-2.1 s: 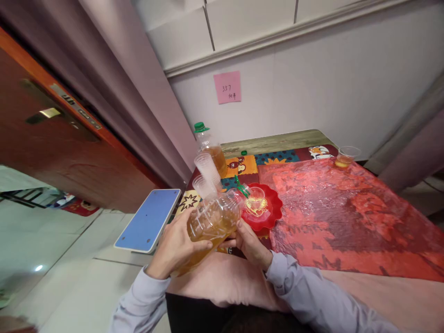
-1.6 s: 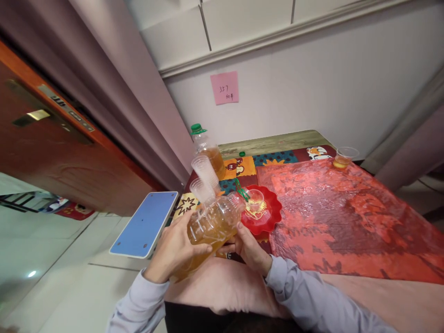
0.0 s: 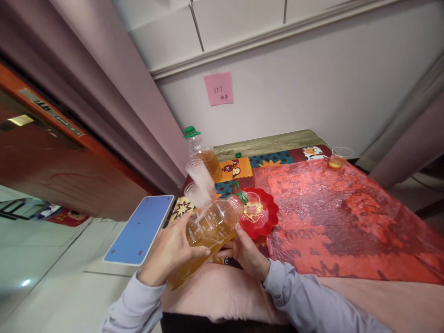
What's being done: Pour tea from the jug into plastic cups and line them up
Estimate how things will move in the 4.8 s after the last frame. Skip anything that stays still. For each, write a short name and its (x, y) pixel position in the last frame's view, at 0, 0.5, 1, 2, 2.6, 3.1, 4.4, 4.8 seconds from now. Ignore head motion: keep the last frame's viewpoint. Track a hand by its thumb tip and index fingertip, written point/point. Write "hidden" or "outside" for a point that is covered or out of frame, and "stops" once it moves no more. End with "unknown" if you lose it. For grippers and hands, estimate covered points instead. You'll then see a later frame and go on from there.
open tea jug with green handle: (207, 233) (208, 233) (207, 233) (207, 233) (207, 233) (207, 233) (193, 233) (172, 247)
left hand: (204, 246)/(199, 213) (204, 245)/(198, 212) (205, 247)/(198, 213) (205, 248)/(198, 213) (205, 248)/(197, 213) (205, 248)/(199, 213) (198, 252)/(177, 226) (182, 263)/(165, 243)
right hand: (235, 223)/(217, 223) (236, 223)/(217, 223) (235, 224)/(218, 223) (235, 223)/(217, 225) (235, 223)/(217, 224) (235, 223)/(217, 224) (226, 244)/(213, 224) (221, 248)/(213, 237)

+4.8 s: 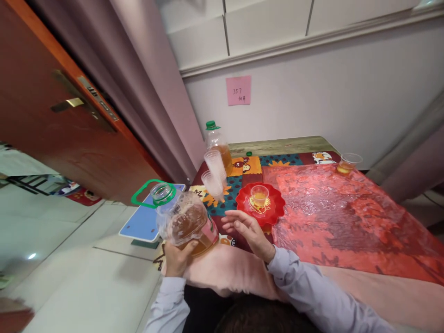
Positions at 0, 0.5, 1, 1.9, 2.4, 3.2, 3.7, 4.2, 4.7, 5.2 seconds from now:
open tea jug with green handle: (187, 222) (189, 220) (188, 220) (181, 223) (177, 224) (189, 221) stops
clear plastic cup: (259, 197) (259, 197) (256, 196) (329, 160) (328, 164) stops
clear plastic cup: hidden hidden hidden hidden hidden hidden (206, 185) (204, 182) (253, 193) (257, 199)
left hand: (195, 235)/(180, 218) (195, 235)/(184, 222) (196, 235)/(186, 221) (190, 234)/(182, 230) (190, 234)/(182, 231) (197, 239)/(188, 227) (197, 242)/(185, 224) stops
right hand: (233, 222)/(226, 215) (263, 192)/(267, 179) (254, 200)/(256, 186) (321, 157)/(332, 154) (320, 160)/(332, 158) (238, 182)/(237, 181) (212, 183)/(214, 186) (211, 179)/(211, 180) (260, 192)/(260, 196) (262, 199)/(260, 196)

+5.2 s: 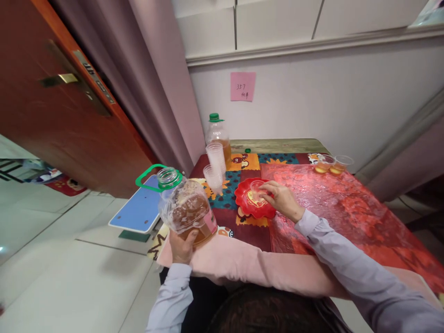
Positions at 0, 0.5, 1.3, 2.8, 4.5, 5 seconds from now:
open tea jug with green handle: (188, 210) (187, 210) (187, 210) (187, 210) (217, 207) (214, 209)
left hand: (196, 228)/(182, 215) (195, 227)/(179, 213) (195, 227)/(181, 214) (193, 227)/(176, 207) (215, 227)/(204, 189) (213, 225)/(204, 196)
right hand: (261, 193)/(258, 190) (259, 193)/(259, 194) (258, 217)/(259, 214) (236, 219)/(234, 210) (230, 212)/(226, 202) (228, 214)/(222, 206)

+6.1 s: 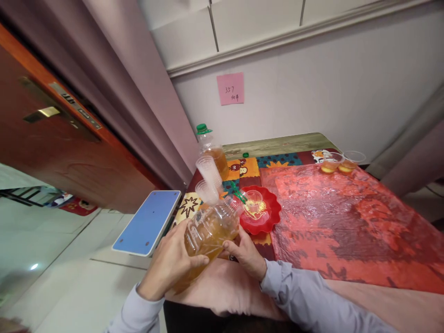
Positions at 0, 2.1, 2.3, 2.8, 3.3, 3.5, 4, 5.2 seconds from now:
left hand: (202, 254)/(195, 220) (208, 246)/(201, 214) (208, 246)/(200, 213) (209, 245)/(202, 212) (209, 245)/(202, 212) (209, 245)/(201, 212) (209, 245)/(202, 216) (209, 244)/(203, 216)
right hand: (224, 243)/(222, 221) (227, 234)/(223, 221) stops

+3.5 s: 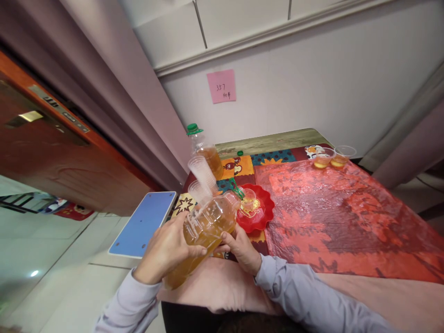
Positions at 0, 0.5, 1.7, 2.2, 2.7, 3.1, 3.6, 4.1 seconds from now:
open tea jug with green handle: (205, 232) (205, 232) (205, 232) (205, 232) (204, 229) (194, 224) (177, 233) (182, 230)
left hand: (202, 246)/(194, 214) (201, 247)/(195, 217) (202, 246)/(196, 217) (202, 246)/(196, 216) (204, 244)/(193, 211) (200, 247)/(183, 217) (189, 251)/(177, 231) (190, 250)/(189, 238)
right hand: (220, 233)/(217, 222) (220, 233)/(216, 221) (220, 233)/(217, 221) (221, 233)/(218, 222) (219, 236)/(221, 217) (219, 245)/(215, 216) (212, 256)/(207, 236) (235, 206)/(238, 200)

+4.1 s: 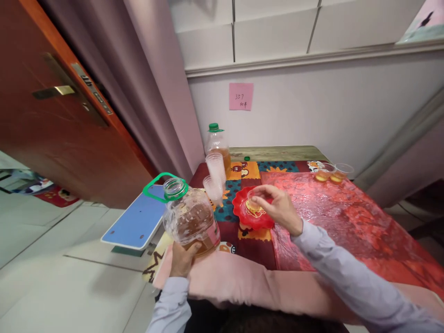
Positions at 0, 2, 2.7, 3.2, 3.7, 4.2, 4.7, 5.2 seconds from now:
clear plastic cup: (255, 203) (308, 168) (310, 171) stops
clear plastic cup: hidden hidden hidden hidden (212, 187) (212, 188) (238, 175) (256, 200)
right hand: (251, 198)/(252, 194) (304, 166)/(312, 164) (311, 160)/(319, 156) (269, 186)/(267, 187) (215, 190)/(212, 190) (215, 189)/(216, 191) (242, 181)/(243, 184) (259, 203)/(258, 203)

